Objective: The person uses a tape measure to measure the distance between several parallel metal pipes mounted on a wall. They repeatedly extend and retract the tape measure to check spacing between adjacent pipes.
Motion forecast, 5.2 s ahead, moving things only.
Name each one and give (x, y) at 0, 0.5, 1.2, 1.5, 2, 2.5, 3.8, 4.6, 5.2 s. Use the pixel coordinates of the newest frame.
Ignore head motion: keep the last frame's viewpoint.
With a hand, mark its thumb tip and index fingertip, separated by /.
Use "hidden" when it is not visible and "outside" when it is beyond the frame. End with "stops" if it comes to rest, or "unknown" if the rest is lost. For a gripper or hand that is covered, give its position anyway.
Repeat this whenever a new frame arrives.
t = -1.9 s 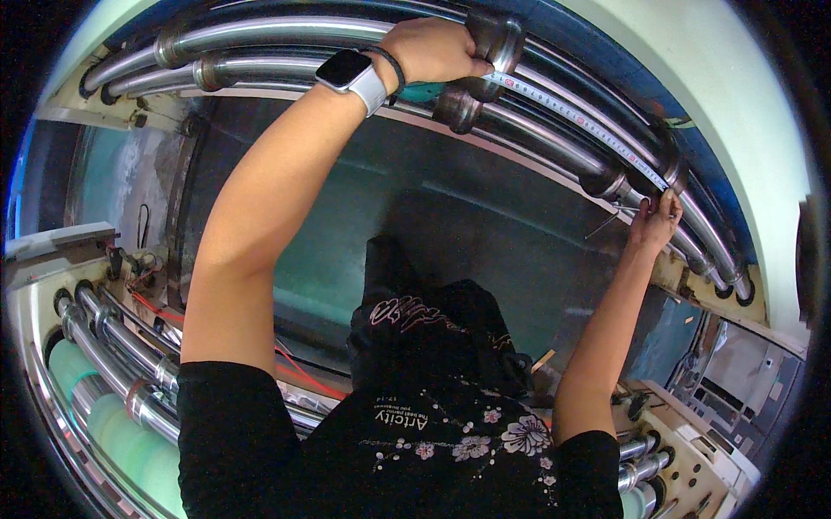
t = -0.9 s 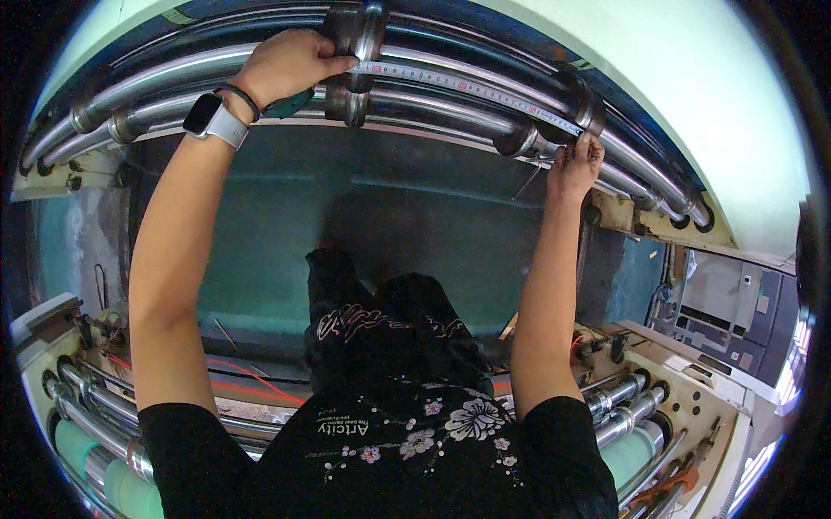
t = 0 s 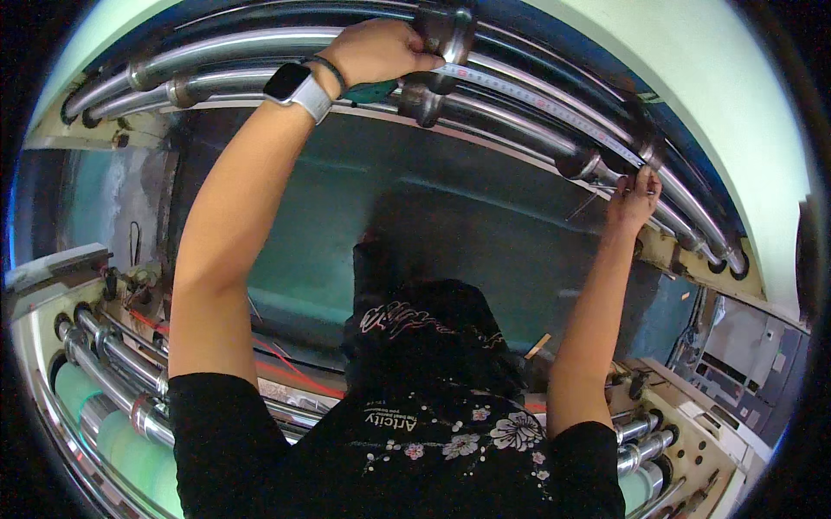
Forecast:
metal hex key: (606, 189) (608, 188) (607, 187) (596, 192) (577, 199) (576, 196) (605, 192) stops
right hand: (647, 167)/(648, 171) (650, 168)/(648, 170) (650, 168)/(648, 170) (645, 167)/(646, 172) (631, 170)/(610, 167) (628, 169)/(610, 164) (642, 167)/(644, 170) stops

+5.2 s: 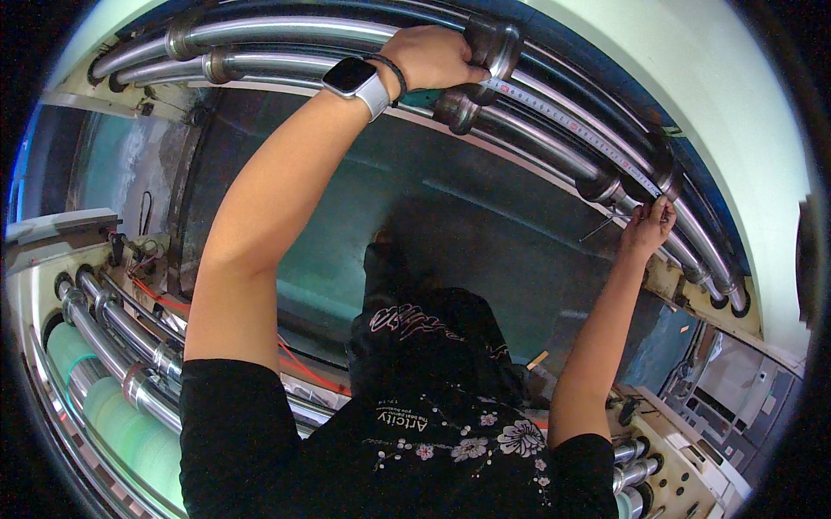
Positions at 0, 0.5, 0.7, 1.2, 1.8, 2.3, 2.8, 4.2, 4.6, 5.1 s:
green tape measure: (421, 97) (420, 98) (409, 98) (410, 98) (405, 98) (406, 95) (416, 94) (423, 90) (394, 120) (303, 274)
metal hex key: (619, 217) (619, 216) (620, 222) (623, 237) (618, 219) (620, 214) (621, 214) (619, 215) (630, 241) (655, 209)
left hand: (486, 75)/(452, 70) (485, 74)/(452, 69) (481, 76)/(449, 71) (474, 78)/(434, 73) (475, 73)/(438, 73) (476, 72)/(445, 73) (487, 75)/(452, 73) (482, 69)/(453, 69) (457, 109)/(426, 103) (329, 256)/(312, 258)
right hand: (664, 197)/(663, 201) (661, 198)/(662, 201) (659, 196)/(658, 200) (656, 204)/(654, 208) (657, 196)/(655, 201) (659, 196)/(657, 203) (663, 198)/(662, 198) (665, 197)/(663, 198) (671, 210)/(662, 207) (656, 216)/(658, 208)

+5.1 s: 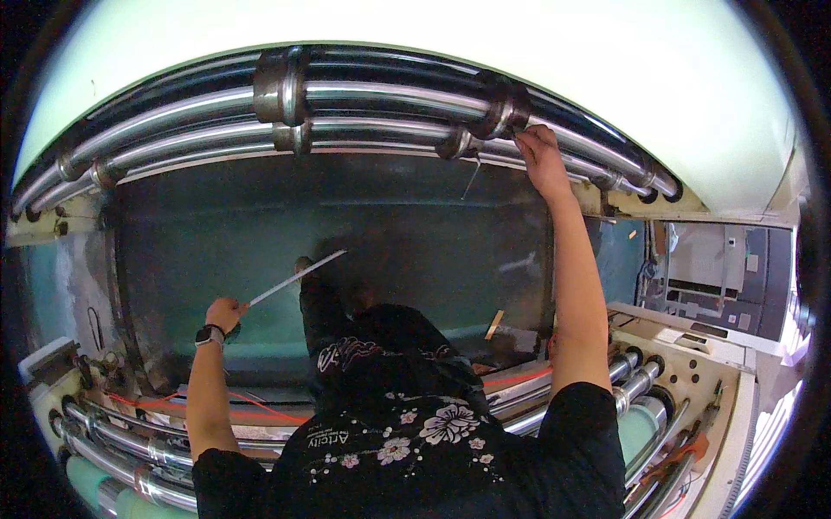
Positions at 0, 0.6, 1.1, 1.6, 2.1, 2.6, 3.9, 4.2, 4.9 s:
green tape measure: (232, 330) (244, 342) (202, 343) (194, 327) (179, 317) (192, 307) (246, 324) (232, 324) (266, 342)
metal hex key: (517, 138) (517, 128) (463, 137) (472, 129) (480, 175) (487, 140) (489, 154) (484, 150) (438, 181)
left hand: (247, 305)/(235, 312) (253, 317)/(244, 325) (215, 313)/(208, 322) (209, 298)/(199, 311) (193, 290)/(187, 292) (214, 283)/(201, 288) (270, 299)/(253, 314) (262, 298)/(244, 307) (277, 313)/(267, 324)
right hand: (520, 144)/(520, 135) (528, 137)/(525, 132) (490, 139)/(472, 139) (501, 135)/(484, 124) (485, 134)/(477, 121) (494, 147)/(473, 154) (497, 145)/(496, 157) (491, 148)/(493, 158) (442, 188)/(437, 185)

